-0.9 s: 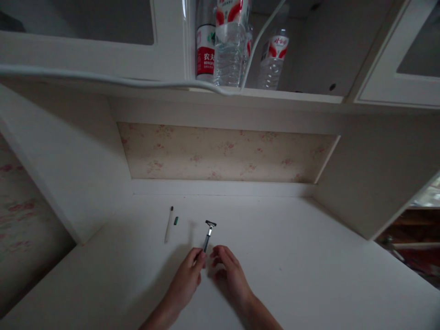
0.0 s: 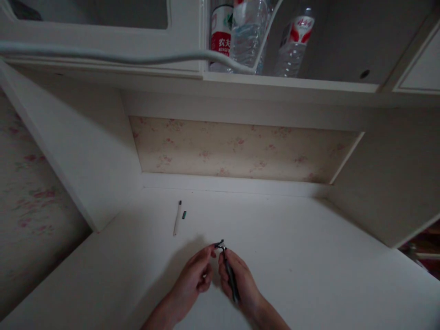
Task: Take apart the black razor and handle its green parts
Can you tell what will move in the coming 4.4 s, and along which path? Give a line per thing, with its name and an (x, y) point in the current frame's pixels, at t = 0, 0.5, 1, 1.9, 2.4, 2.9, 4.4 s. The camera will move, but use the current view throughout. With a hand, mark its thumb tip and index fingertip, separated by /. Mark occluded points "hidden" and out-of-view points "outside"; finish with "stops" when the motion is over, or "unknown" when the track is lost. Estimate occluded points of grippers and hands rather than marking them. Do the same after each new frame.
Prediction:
black razor handle: (230, 271) (228, 277) (231, 279) (232, 259) (230, 252) (228, 247) (228, 224)
green razor blade cartridge: (219, 244) (216, 250) (217, 250) (210, 246) (213, 250) (216, 259) (218, 254)
left hand: (210, 251)/(218, 253) (212, 254)/(219, 249) (213, 255)/(221, 250) (211, 250)/(214, 244) (216, 256)/(212, 243) (212, 252)/(213, 254) (213, 252)/(215, 250)
right hand: (227, 249)/(219, 261) (223, 256)/(221, 274) (225, 256)/(222, 277) (233, 245)/(223, 248) (230, 246)/(232, 237) (227, 244)/(226, 241) (228, 222)/(229, 223)

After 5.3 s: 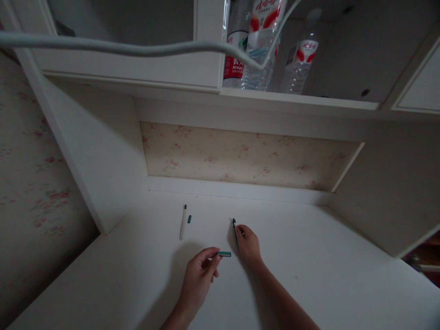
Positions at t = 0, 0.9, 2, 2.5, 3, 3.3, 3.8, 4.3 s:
green razor blade cartridge: (224, 254) (221, 251) (221, 251) (219, 248) (216, 243) (215, 242) stops
white toothbrush: (183, 222) (183, 222) (183, 222) (186, 225) (237, 245) (228, 257) (223, 261) (227, 255)
left hand: (220, 255)/(220, 251) (218, 253)/(217, 249) (215, 254)/(217, 250) (215, 251)/(216, 248) (213, 250)/(212, 245) stops
right hand: (238, 227)/(235, 230) (237, 228)/(233, 231) (179, 234)/(180, 229) (194, 232)/(191, 224) (239, 258)/(232, 249) (231, 263)/(228, 280) stops

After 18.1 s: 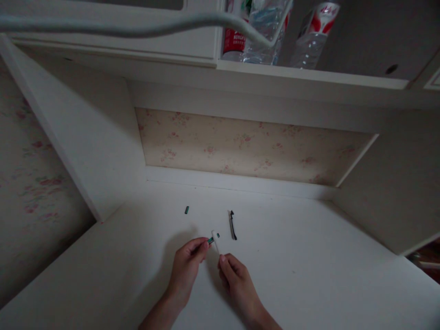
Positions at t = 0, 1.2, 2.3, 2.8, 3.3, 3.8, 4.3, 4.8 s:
white toothbrush: (219, 253) (217, 258) (217, 257) (221, 251) (216, 258) (221, 251) (217, 257) (263, 234)
right hand: (221, 255)/(220, 273) (218, 259)/(217, 276) (219, 257)/(219, 275) (223, 255)/(223, 273) (218, 259)/(219, 277) (223, 255)/(222, 272) (219, 259)/(219, 276) (256, 240)/(250, 241)

